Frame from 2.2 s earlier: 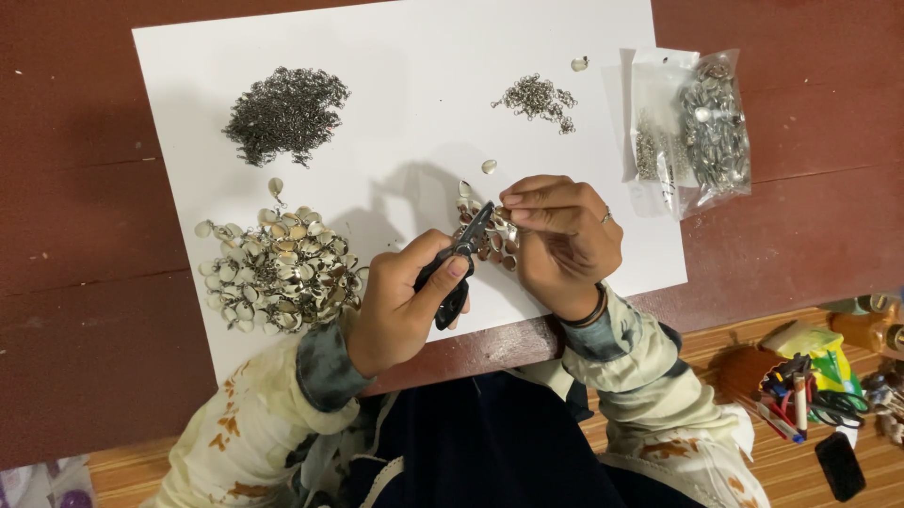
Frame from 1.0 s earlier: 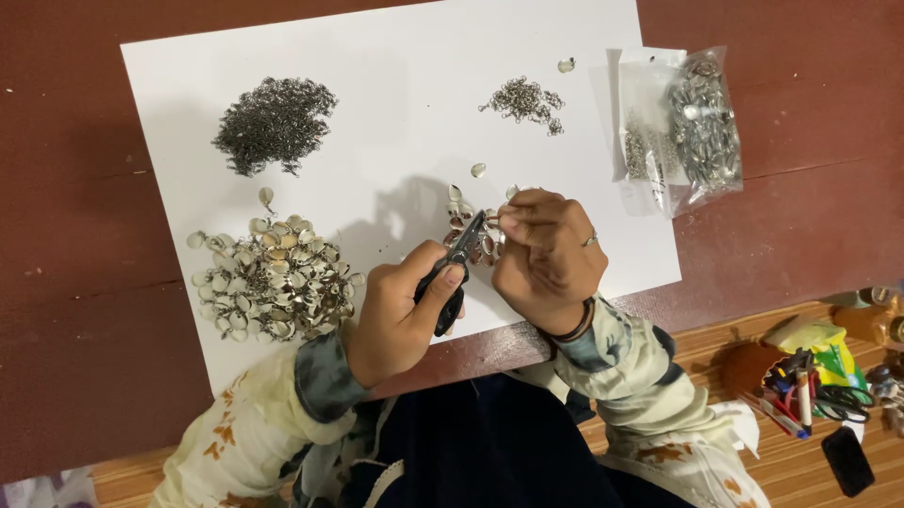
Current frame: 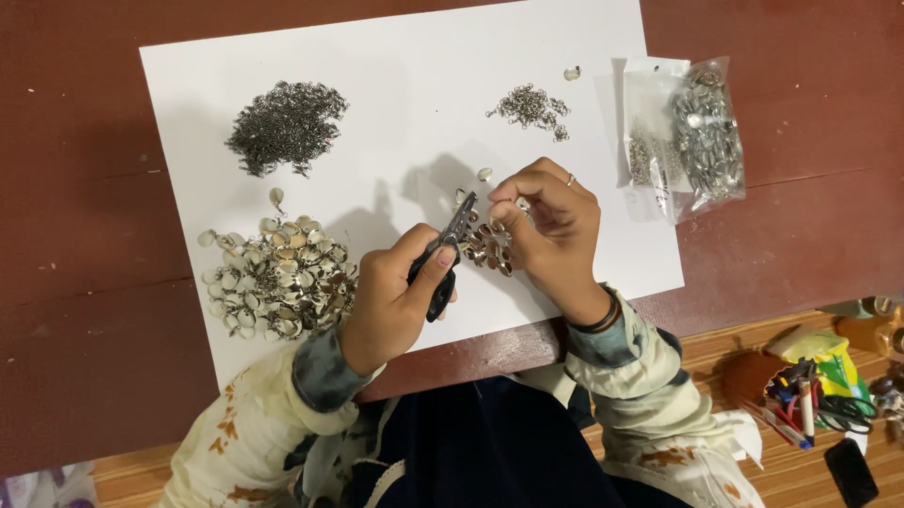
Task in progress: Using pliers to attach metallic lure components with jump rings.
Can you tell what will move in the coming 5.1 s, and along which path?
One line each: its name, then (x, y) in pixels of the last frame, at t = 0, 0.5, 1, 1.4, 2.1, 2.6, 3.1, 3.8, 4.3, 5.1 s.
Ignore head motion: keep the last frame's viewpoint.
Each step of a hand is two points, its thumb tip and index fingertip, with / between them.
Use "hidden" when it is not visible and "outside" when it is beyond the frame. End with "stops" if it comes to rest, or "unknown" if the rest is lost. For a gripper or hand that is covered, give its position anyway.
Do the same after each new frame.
black-handled pliers: (448, 241) (456, 244) (458, 246) (455, 242) (454, 243) (456, 249) (456, 250) (452, 244) (459, 257) (458, 253)
left hand: (447, 249)/(454, 280) (454, 249)/(460, 267) (460, 249)/(468, 270) (454, 249)/(462, 272) (451, 250)/(454, 270) (457, 256)/(457, 272) (457, 258)/(457, 278) (453, 250)/(448, 250) (457, 259)/(460, 293) (459, 258)/(459, 292)
right hand: (488, 202)/(492, 199) (486, 200)/(485, 202) (493, 193)/(490, 195) (487, 195)/(483, 190) (488, 197)/(479, 193) (487, 214)/(486, 215) (483, 213)/(482, 216) (487, 204)/(488, 209) stops

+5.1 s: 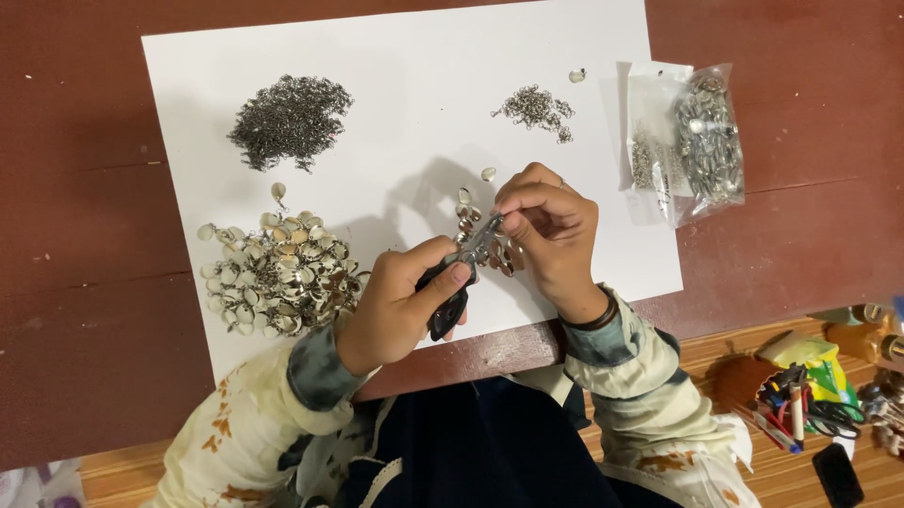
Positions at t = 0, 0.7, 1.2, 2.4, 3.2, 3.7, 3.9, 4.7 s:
left hand: (464, 263)/(463, 297) (463, 257)/(465, 281) (458, 256)/(466, 269) (464, 256)/(466, 272) (458, 252)/(465, 273) (456, 255)/(462, 276) (458, 255)/(464, 279) (458, 261)/(462, 288)
right hand: (501, 213)/(498, 216) (498, 212)/(496, 215) (500, 210)/(497, 211) (494, 210)/(491, 209) (507, 202)/(513, 189) (512, 203)/(515, 211) (509, 208)/(513, 222) (514, 207)/(517, 225)

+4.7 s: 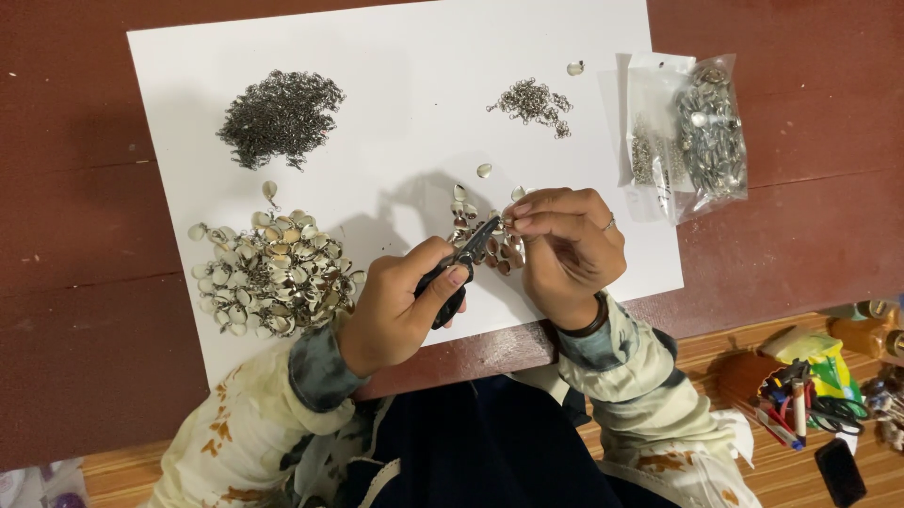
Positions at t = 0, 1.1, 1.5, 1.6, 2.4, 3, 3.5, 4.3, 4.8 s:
black-handled pliers: (460, 260) (460, 263) (460, 267) (458, 264) (454, 237) (439, 242) (444, 242) (449, 236) (455, 230)
left hand: (459, 265)/(463, 291) (457, 267)/(464, 294) (460, 270)/(461, 299) (457, 270)/(459, 299) (418, 242)/(435, 228) (402, 250)/(412, 244) (424, 253)/(416, 255) (427, 247)/(422, 252) (413, 233)/(425, 223)
right hand: (517, 209)/(519, 228) (521, 214)/(520, 238) (525, 216)/(522, 238) (517, 215)/(518, 225) (505, 199)/(513, 196) (486, 211)/(486, 211) (498, 205)/(491, 208) (497, 202)/(489, 204) (505, 201)/(494, 201)

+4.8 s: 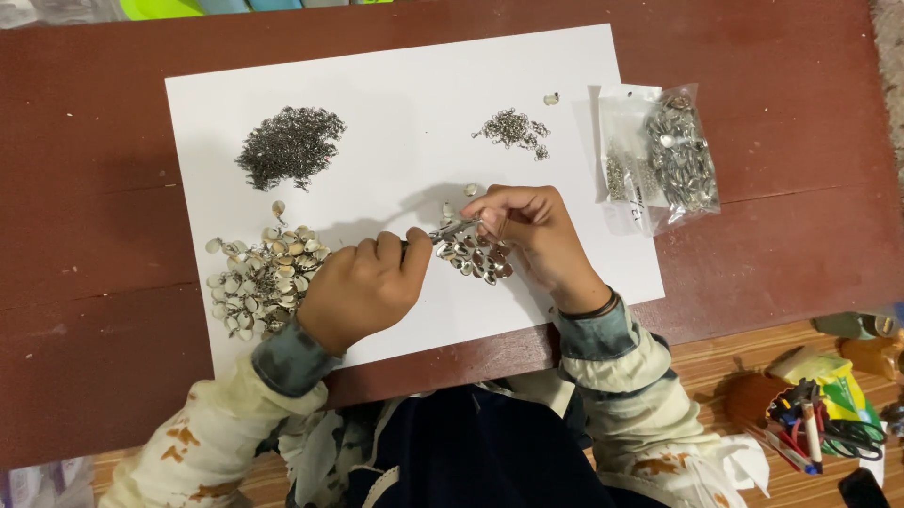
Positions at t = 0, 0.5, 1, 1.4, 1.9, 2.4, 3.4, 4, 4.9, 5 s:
black-handled pliers: (432, 238) (434, 241) (412, 261) (298, 299) (248, 312) (214, 287) (520, 103) (522, 100) (458, 234) (459, 242)
silver lure blade with ring: (477, 222) (479, 223) (436, 249) (336, 294) (280, 312) hidden hidden hidden hidden hidden
small metal jump ring: hidden hidden hidden hidden hidden hidden hidden (560, 104) (491, 194) (490, 198)
left hand: (395, 241)/(407, 233) (402, 238)/(405, 226) (423, 262)/(412, 272) (315, 305)/(289, 344) (265, 321)/(232, 353) (252, 300)/(237, 306) (523, 126)/(513, 112) (532, 117)/(528, 110) (461, 245)/(468, 225) (463, 253)/(470, 230)
right hand: (479, 214)/(469, 214) (479, 216)/(468, 214) (437, 245)/(437, 245) (340, 288)/(334, 289) (287, 310)/(277, 306) (371, 244)/(361, 229) (551, 124)/(556, 122) (565, 107)/(566, 104) (499, 191)/(510, 181) (491, 199)/(504, 193)

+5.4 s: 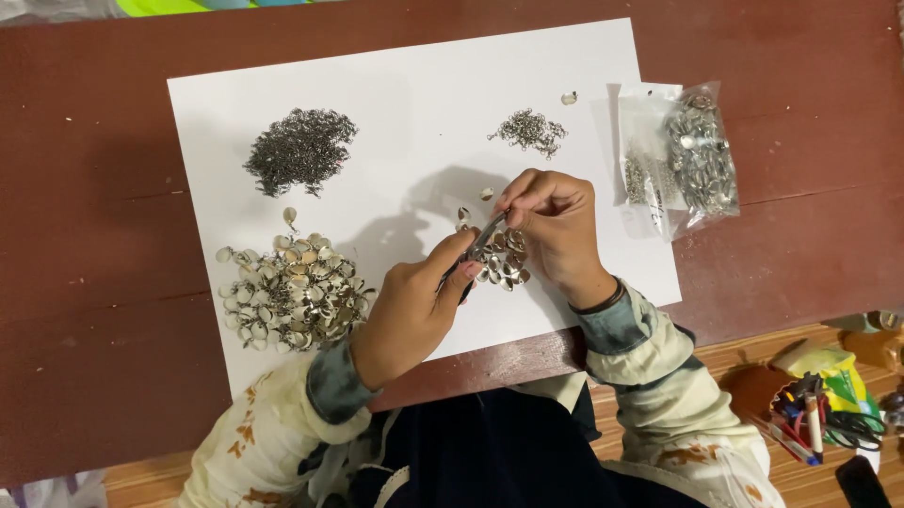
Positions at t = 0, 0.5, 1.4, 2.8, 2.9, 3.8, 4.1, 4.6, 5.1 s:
small metal jump ring: (506, 213) (503, 218) (494, 213) (501, 230) stops
right hand: (503, 210)/(517, 207) (497, 224)/(516, 218) (500, 210)/(500, 211) (494, 233)/(502, 229) (493, 232)/(501, 228) (494, 241)/(508, 234) (497, 238)/(509, 231) (496, 239)/(512, 232) (496, 240)/(505, 231)

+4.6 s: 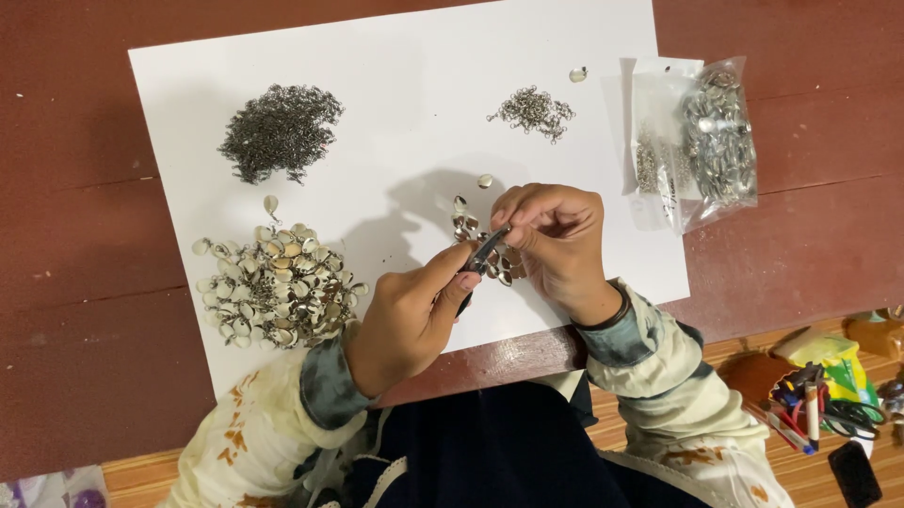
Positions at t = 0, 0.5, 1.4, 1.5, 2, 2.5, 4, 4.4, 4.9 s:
black-handled pliers: (473, 264) (474, 264) (473, 263) (473, 263) (471, 263) (471, 254) (444, 231) (448, 240) (450, 248)
small metal jump ring: (508, 229) (507, 228) (508, 229) (509, 230) (506, 225) (505, 218) (469, 178) (477, 190) (480, 199)
left hand: (471, 276)/(487, 244) (469, 274)/(483, 240) (467, 276)/(481, 244) (469, 275)/(483, 244) (467, 273)/(487, 254) (468, 267)/(476, 232) (443, 236)/(459, 242) (445, 245)/(460, 251) (448, 256)/(463, 258)
right hand: (502, 233)/(519, 225) (501, 234)/(511, 224) (498, 237)/(513, 229) (500, 237)/(514, 227) (499, 227)/(501, 222) (498, 215)/(497, 208) (539, 244)/(536, 220) (539, 242)/(542, 223) (542, 243)/(545, 241)

